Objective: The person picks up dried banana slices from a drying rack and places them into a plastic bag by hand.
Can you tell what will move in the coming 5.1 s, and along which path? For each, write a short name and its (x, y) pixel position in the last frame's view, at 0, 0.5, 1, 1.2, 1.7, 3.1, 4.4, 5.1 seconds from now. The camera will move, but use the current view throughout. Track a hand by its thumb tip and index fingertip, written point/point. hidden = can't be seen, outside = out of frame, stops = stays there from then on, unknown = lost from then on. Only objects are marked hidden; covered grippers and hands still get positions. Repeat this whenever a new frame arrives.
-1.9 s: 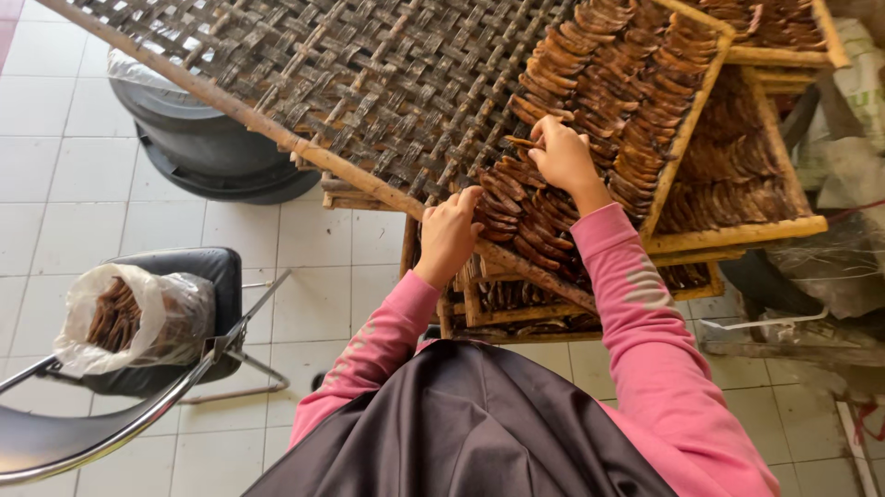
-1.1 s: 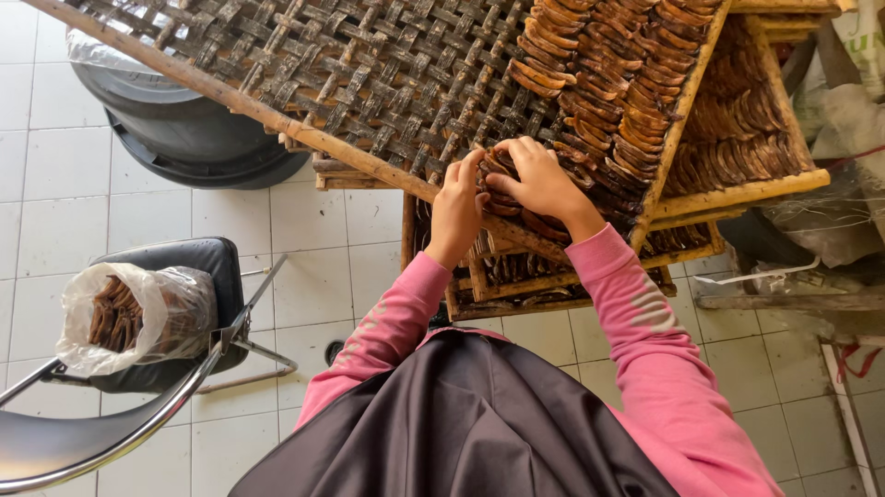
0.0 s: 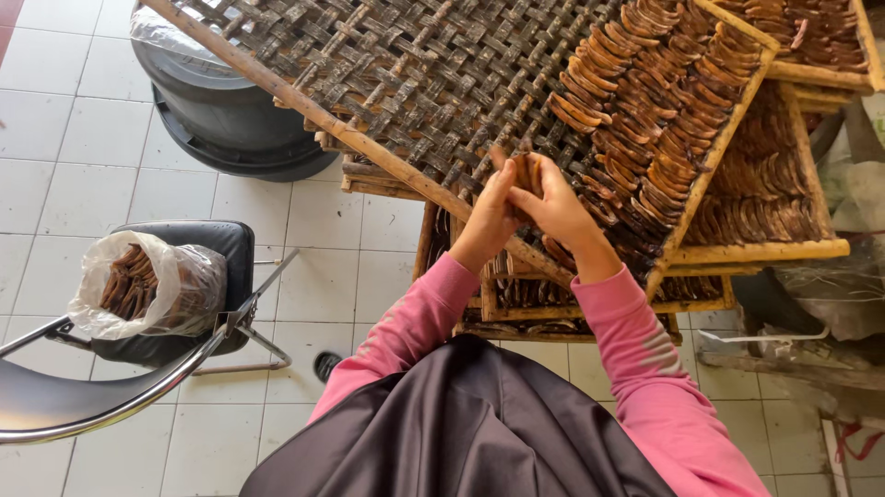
bunch of dried banana slices: (520, 177) (368, 209) (217, 346) (199, 378) (194, 363) (210, 345) (185, 345) (178, 349)
single dried banana slice: hidden hidden (234, 274) (195, 282) (219, 278) hidden hidden hidden
left hand: (506, 167)/(526, 163) (381, 208)/(377, 190) (227, 332)/(213, 330) (206, 366)/(197, 367) (198, 349)/(190, 352) (201, 344)/(197, 337) (188, 329)/(183, 334) (180, 335)/(174, 340)
right hand: (516, 189)/(523, 159) (393, 214)/(389, 197) (239, 262)/(237, 257) (204, 275)/(200, 272) (226, 275)/(218, 275) (214, 328)/(212, 327) (215, 286)/(212, 284) (159, 313)/(154, 311)

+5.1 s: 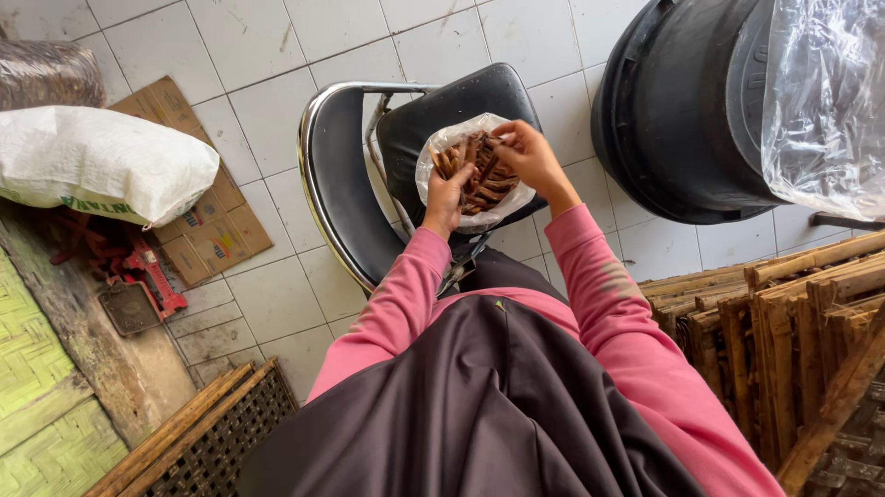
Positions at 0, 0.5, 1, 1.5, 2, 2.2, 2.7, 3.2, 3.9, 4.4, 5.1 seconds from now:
bunch of dried banana slices: (451, 167) (448, 173) (453, 171) (462, 172) (444, 167) (452, 170) (458, 171) (443, 168) (454, 168) (451, 170) (472, 185)
left hand: (468, 164)/(458, 153) (462, 171)/(457, 163) (471, 172)/(464, 166) (483, 177)/(468, 161) (463, 170)/(454, 161) (471, 173)/(459, 161) (479, 178)/(461, 162) (464, 173)/(450, 160) (475, 177)/(463, 164) (469, 175)/(458, 162) (482, 201)/(469, 185)
right hand: (496, 149)/(494, 139) (515, 160)/(508, 156) (518, 170)/(513, 167) (492, 162)/(497, 158) (500, 142)/(499, 139) (497, 142)/(499, 141) (477, 150)/(479, 145) (508, 166)/(506, 165) (474, 160)/(475, 159) (492, 166)/(493, 160) (489, 149)/(494, 140)

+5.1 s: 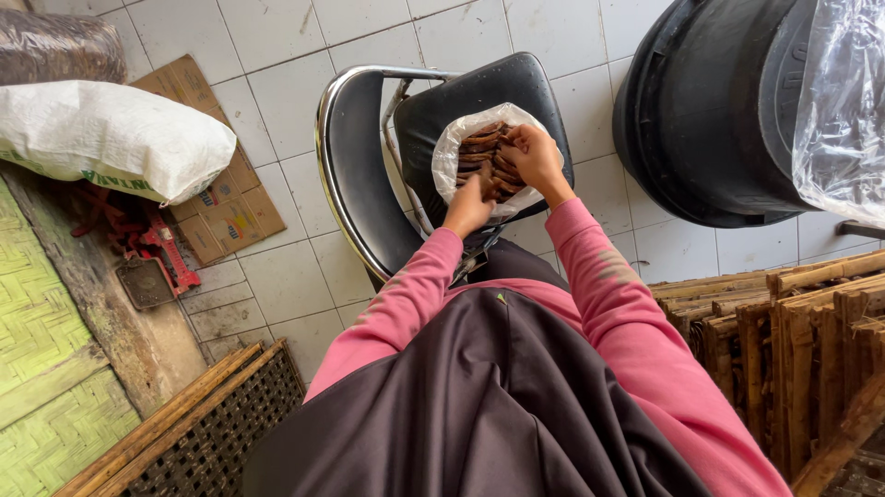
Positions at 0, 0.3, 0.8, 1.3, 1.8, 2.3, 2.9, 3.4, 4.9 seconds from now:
bunch of dried banana slices: (485, 184) (500, 207) (473, 175) (453, 167) (496, 200) (493, 199) (480, 177) (459, 162) (454, 166)
left hand: (495, 201)/(483, 184) (501, 223)/(497, 203) (487, 189)/(482, 170) (471, 168)/(463, 157) (491, 216)/(492, 208) (491, 221)/(492, 211) (496, 186)/(489, 175) (479, 166)/(470, 154) (466, 156)/(464, 152)
right hand: (505, 149)/(510, 140) (501, 169)/(501, 164) (490, 160)/(486, 159) (498, 175)/(497, 162) (514, 189)/(510, 190) (511, 188)/(507, 185) (523, 191)/(522, 192) (500, 174)/(495, 160) (504, 166)/(501, 162)

